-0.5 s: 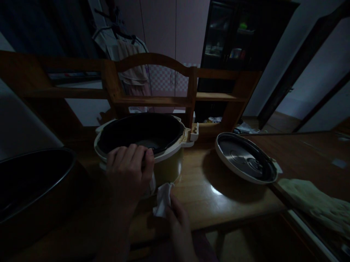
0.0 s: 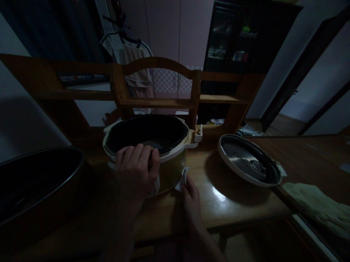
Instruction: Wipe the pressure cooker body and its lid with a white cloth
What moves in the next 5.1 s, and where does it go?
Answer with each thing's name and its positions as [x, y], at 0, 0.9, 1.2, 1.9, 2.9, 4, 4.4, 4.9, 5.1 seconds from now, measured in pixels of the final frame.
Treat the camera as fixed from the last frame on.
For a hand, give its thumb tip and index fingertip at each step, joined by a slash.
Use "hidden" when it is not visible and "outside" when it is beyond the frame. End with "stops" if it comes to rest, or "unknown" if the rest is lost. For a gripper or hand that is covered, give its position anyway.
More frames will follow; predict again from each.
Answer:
white cloth: [182, 180] [176, 184] [175, 188] [173, 191] [167, 184] [168, 188] [167, 183] [167, 186] [167, 188]
right hand: [183, 183]/[183, 171] [179, 191]/[181, 175] [179, 195]/[179, 180] [177, 198]/[177, 184] [174, 202]/[169, 184] [177, 209]/[171, 188] [176, 202]/[171, 183] [176, 206]/[171, 186] [177, 208]/[171, 188]

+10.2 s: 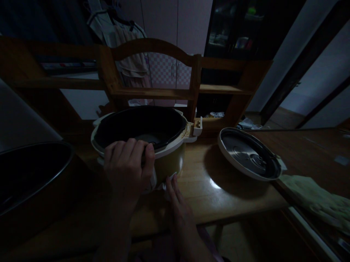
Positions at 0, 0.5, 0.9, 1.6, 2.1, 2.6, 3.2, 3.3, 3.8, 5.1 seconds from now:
white cloth: [170, 180] [170, 180] [170, 180] [168, 181] [170, 180] [170, 181] [193, 153] [190, 149] [189, 148] [186, 151]
right hand: [175, 206]/[169, 181] [173, 206]/[168, 181] [174, 205]/[169, 180] [175, 204]/[169, 181] [175, 204]/[170, 181] [176, 204]/[170, 181] [198, 160]/[195, 147] [194, 153]/[189, 143] [191, 157]/[182, 150] [187, 158]/[181, 152]

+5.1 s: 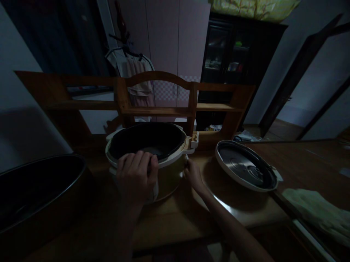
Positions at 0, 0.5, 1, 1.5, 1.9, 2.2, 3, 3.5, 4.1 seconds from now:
white cloth: [185, 162] [186, 159] [189, 158] [185, 168] [173, 175] [171, 173] [166, 178] [163, 188] [162, 197]
right hand: [187, 169]/[181, 164] [187, 166]/[181, 161] [189, 162]/[184, 158] [184, 178]/[179, 168] [175, 192]/[177, 172] [169, 192]/[168, 173] [168, 188]/[159, 182] [170, 197]/[160, 191] [169, 205]/[157, 198]

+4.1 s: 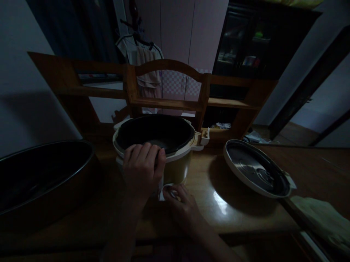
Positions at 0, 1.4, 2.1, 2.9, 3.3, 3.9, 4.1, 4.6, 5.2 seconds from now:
white cloth: [166, 191] [191, 167] [177, 166] [182, 167] [195, 158] [189, 165] [190, 166] [195, 157] [194, 155]
right hand: [173, 199]/[162, 191] [196, 176]/[191, 164] [182, 174]/[177, 166] [187, 173]/[179, 168] [196, 159]/[194, 157] [191, 173]/[188, 161] [192, 168]/[188, 159] [193, 161]/[187, 158] [194, 157]/[188, 152]

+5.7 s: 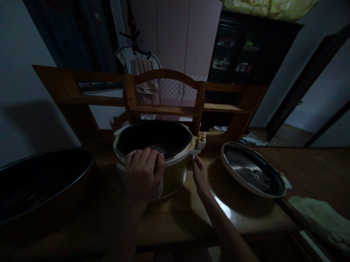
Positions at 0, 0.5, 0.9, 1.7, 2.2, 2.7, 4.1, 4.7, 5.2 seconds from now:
white cloth: [192, 161] [189, 170] [188, 172] [174, 177] [173, 181] [174, 175] [175, 179] [178, 171] [176, 179]
right hand: [193, 161]/[188, 154] [191, 170]/[187, 160] [189, 177]/[186, 166] [183, 192]/[173, 177] [183, 198]/[172, 183] [184, 192]/[174, 177] [181, 200]/[173, 184] [185, 191]/[179, 175] [180, 203]/[175, 185]

